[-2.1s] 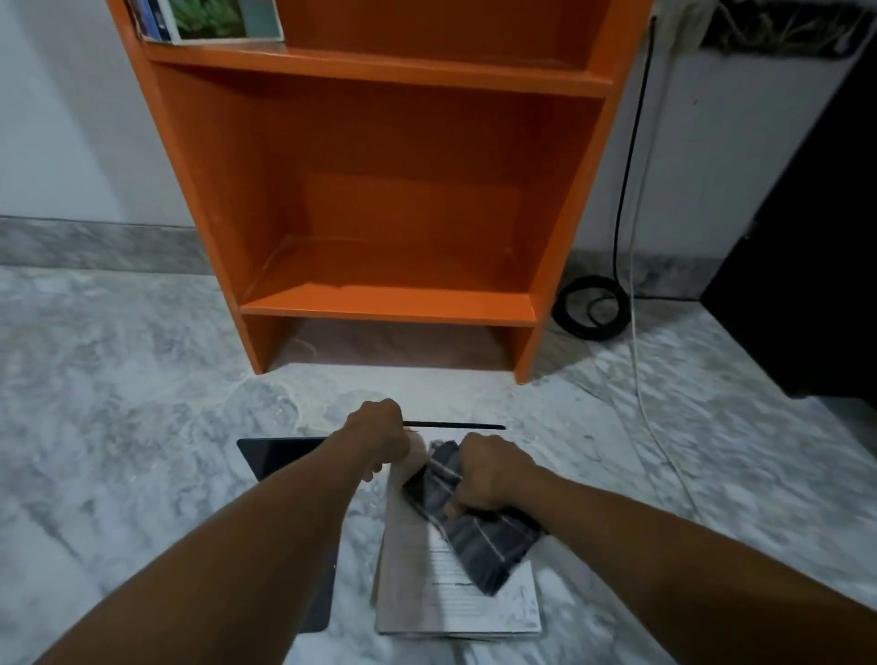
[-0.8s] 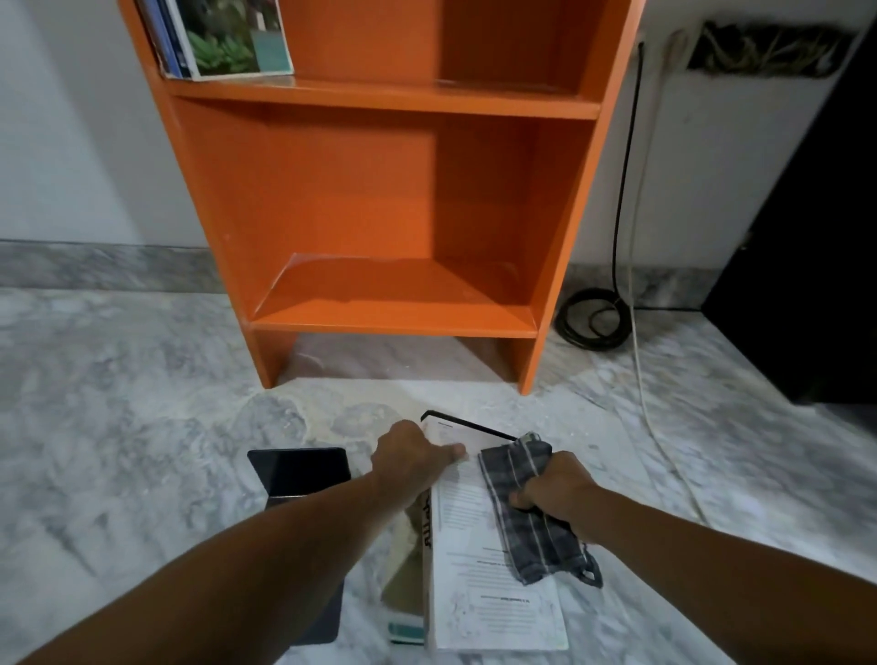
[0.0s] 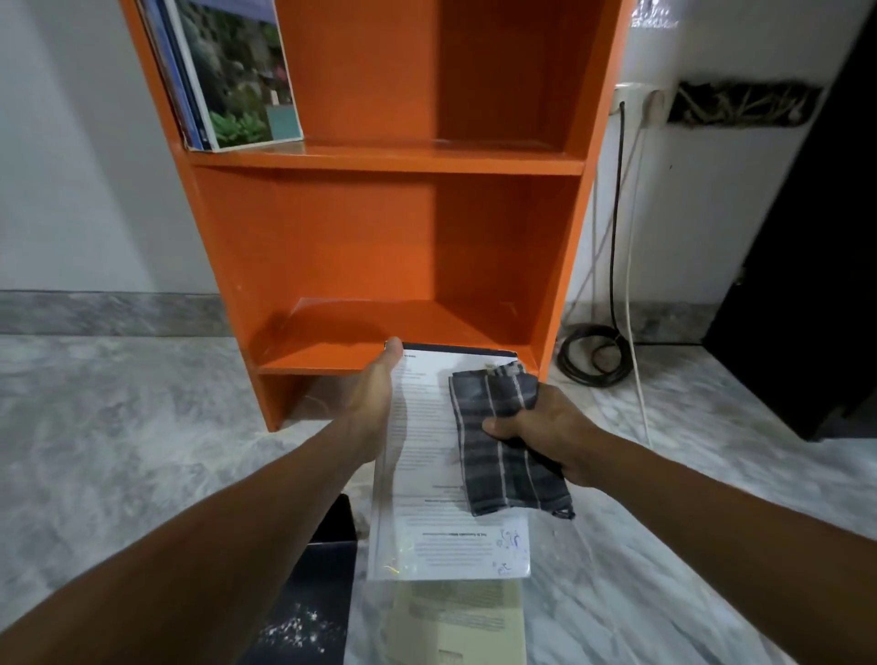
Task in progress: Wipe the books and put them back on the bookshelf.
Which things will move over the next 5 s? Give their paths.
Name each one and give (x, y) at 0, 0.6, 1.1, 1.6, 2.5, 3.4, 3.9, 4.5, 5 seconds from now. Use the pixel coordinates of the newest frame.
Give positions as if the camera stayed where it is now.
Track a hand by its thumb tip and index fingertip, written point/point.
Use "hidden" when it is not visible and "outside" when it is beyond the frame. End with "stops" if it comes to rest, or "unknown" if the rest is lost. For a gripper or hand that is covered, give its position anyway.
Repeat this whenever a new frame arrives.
white book titled Allah: (452, 463) (420, 434) (426, 425) (427, 393) (384, 418) (375, 380) (379, 370) (445, 364) (440, 399)
gray plaid cloth: (504, 446) (462, 512) (450, 553) (419, 451) (470, 284) (436, 347) (465, 405) (438, 415) (433, 399)
left hand: (400, 341)/(427, 368) (378, 308)/(394, 348) (386, 291)/(392, 327) (381, 277)/(390, 314) (304, 291)/(303, 322) (241, 276)/(274, 312) (274, 263)/(329, 293) (380, 247)/(376, 281) (360, 255)/(368, 297)
right hand: (484, 427)/(486, 400) (495, 497)/(436, 483) (418, 626)/(382, 593) (413, 510)/(382, 464) (500, 316)/(468, 252) (445, 373)/(415, 321) (387, 441)/(404, 397) (432, 445)/(439, 418) (420, 466)/(374, 405)

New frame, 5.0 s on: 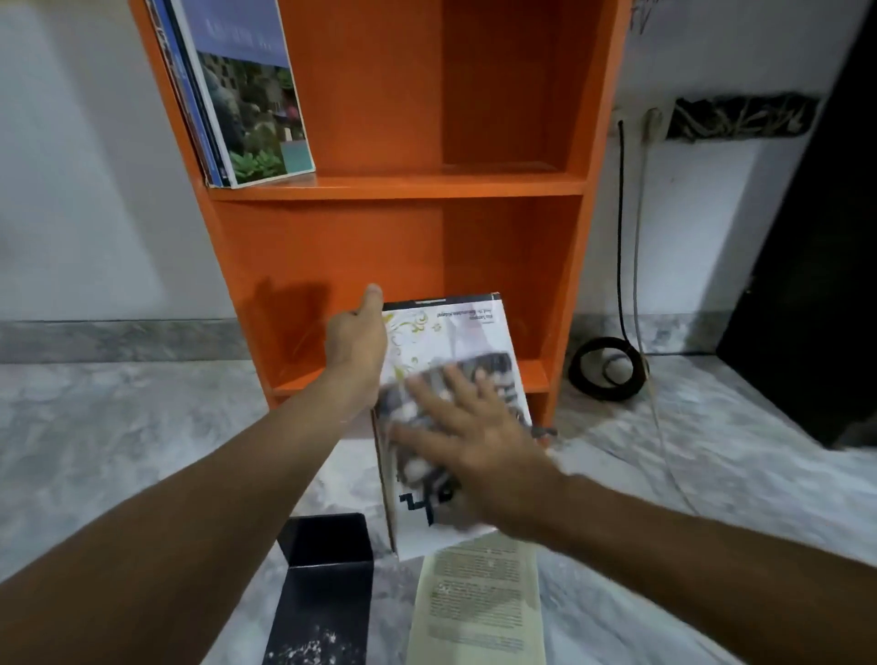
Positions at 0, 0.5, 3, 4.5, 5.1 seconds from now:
white book titled Allah: (452, 418) (441, 412) (396, 332) (330, 118) (292, 116)
gray plaid cloth: (445, 418) (443, 347) (484, 603) stops
left hand: (371, 280)/(380, 320) (346, 289)/(357, 313) (280, 358)/(294, 346) (272, 182)/(272, 159) (293, 151)/(251, 139)
right hand: (434, 485)/(388, 426) (440, 387)/(421, 339) (445, 362)/(452, 349) (310, 127)/(349, 105) (306, 106)/(326, 91)

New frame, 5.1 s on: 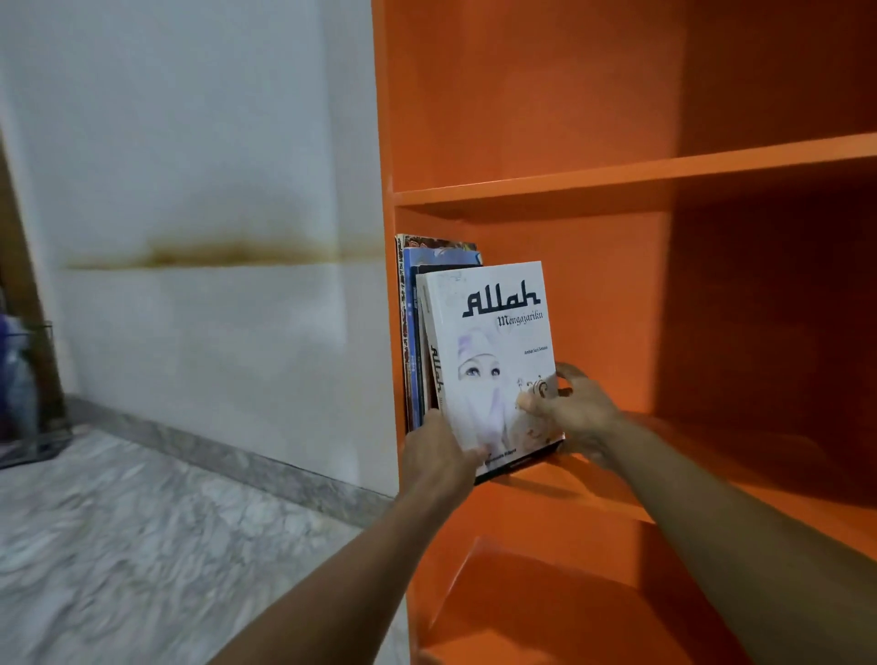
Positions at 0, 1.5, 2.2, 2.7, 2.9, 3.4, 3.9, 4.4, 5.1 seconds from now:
white book titled Allah: (493, 367) (462, 359) (471, 383) stops
left hand: (491, 445)/(454, 425) (453, 432)/(427, 425) (503, 521)/(505, 508) outside outside outside outside outside outside
right hand: (511, 396)/(533, 370) (493, 423)/(481, 407) (567, 514)/(573, 484) outside outside outside outside outside outside

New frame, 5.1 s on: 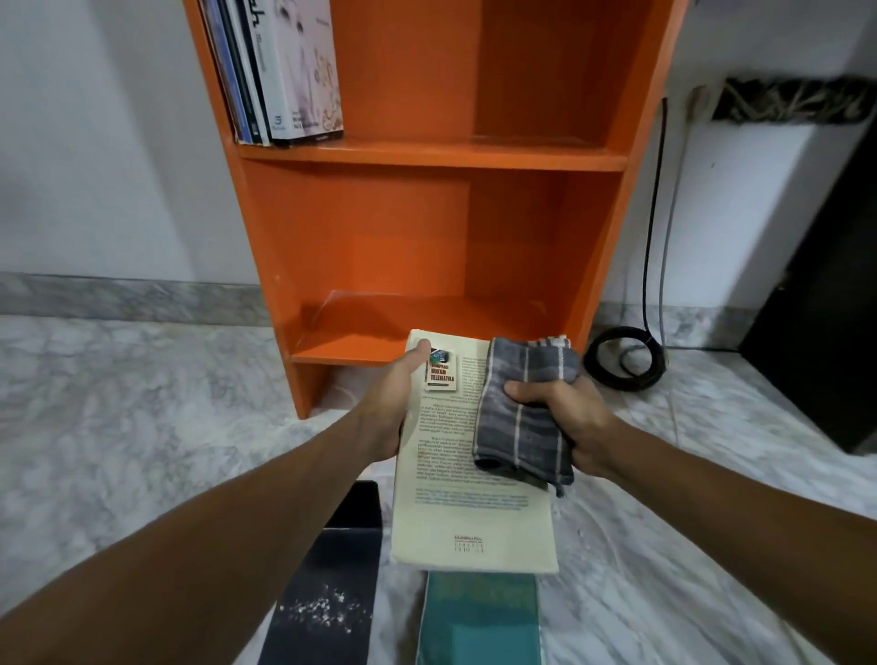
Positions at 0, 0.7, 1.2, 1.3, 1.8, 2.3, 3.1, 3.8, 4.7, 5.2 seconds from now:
gray plaid cloth: (526, 411) (500, 272) (466, 393) (470, 300) (464, 325) (527, 406) (449, 256) (511, 344) (558, 240) (504, 514)
cream book titled Kompilasi Hukum Telematika: (473, 452) (467, 422) (433, 423) (438, 422) (424, 411) (406, 389) (404, 332) (428, 348) (465, 380) (422, 385)
left hand: (432, 346)/(461, 375) (420, 317)/(458, 340) (385, 323)/(421, 340) (392, 320)/(432, 341) (365, 312)/(402, 331) (338, 289)/(370, 317) (305, 229)/(366, 258) (348, 229)/(391, 272) (422, 263)/(407, 288) (391, 262)/(381, 282)
right hand: (500, 396)/(506, 380) (505, 288)/(497, 247) (469, 406)/(451, 360) (467, 318)/(463, 261) (473, 340)/(457, 291) (543, 412)/(511, 370) (453, 300)/(420, 255) (441, 401)/(435, 360) (551, 280)/(553, 243) (506, 506)/(473, 488)

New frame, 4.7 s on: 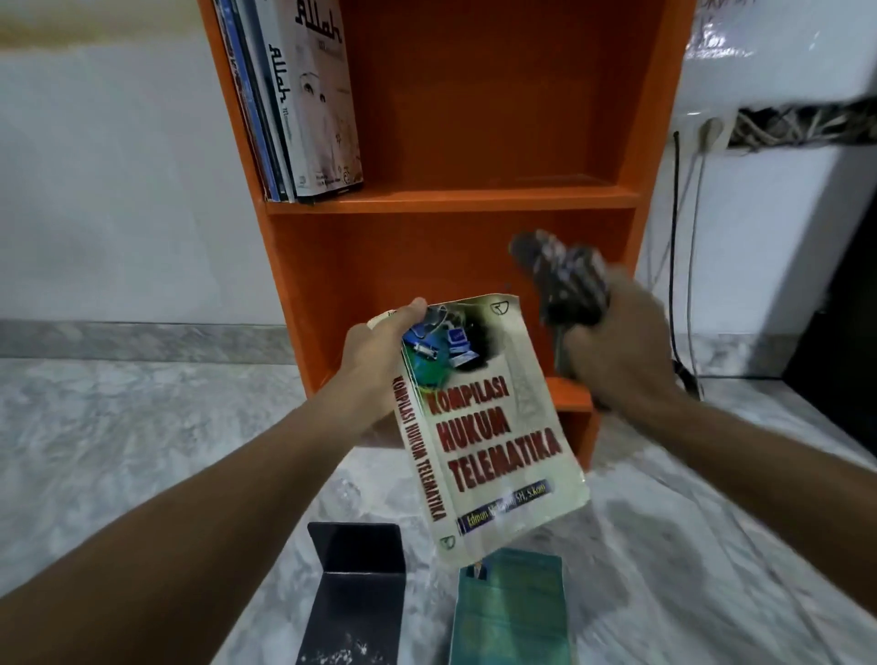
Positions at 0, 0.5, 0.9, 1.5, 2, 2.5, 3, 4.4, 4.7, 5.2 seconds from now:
gray plaid cloth: (565, 285) (516, 576) (436, 549) outside (427, 522) outside (499, 649) stops
cream book titled Kompilasi Hukum Telematika: (480, 425) (439, 426) (448, 406) (428, 419) (427, 422) (440, 469) (438, 476) (377, 128) (372, 93) (341, 128)
left hand: (436, 307)/(422, 331) (405, 308)/(397, 327) (412, 294)/(408, 309) (404, 298)/(390, 314) (404, 306)/(395, 324) (414, 357)/(406, 374) (406, 364)/(404, 379) (343, 155)/(343, 161) (354, 109)/(346, 118) (351, 162)/(324, 149)
right hand: (563, 321)/(563, 285) (526, 559)/(490, 539) (458, 567)/(409, 516) (505, 651)/(460, 599) (447, 566)/(402, 506) (513, 652)/(503, 621) (496, 429)/(480, 454) (377, 115)/(386, 111) (388, 73)/(398, 73) (369, 114)/(382, 127)

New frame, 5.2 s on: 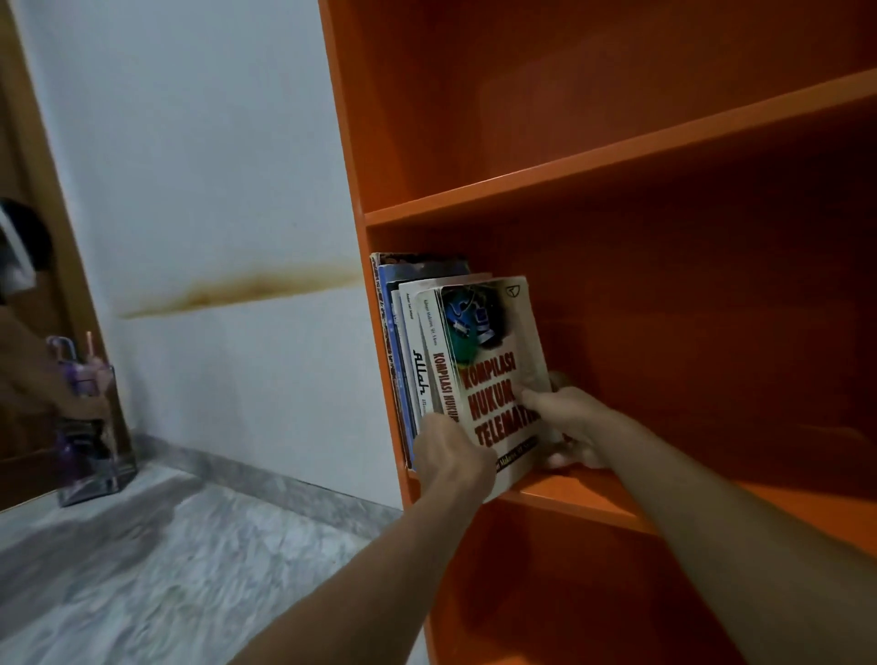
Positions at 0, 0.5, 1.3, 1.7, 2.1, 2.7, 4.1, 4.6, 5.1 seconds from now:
left hand: (488, 444)/(461, 429) (479, 454)/(446, 444) (465, 475)/(429, 446) (456, 560)/(448, 539) outside outside outside outside outside
right hand: (512, 389)/(528, 394) (494, 411)/(507, 395) (501, 459)/(496, 439) (532, 506)/(519, 481) outside outside outside outside outside

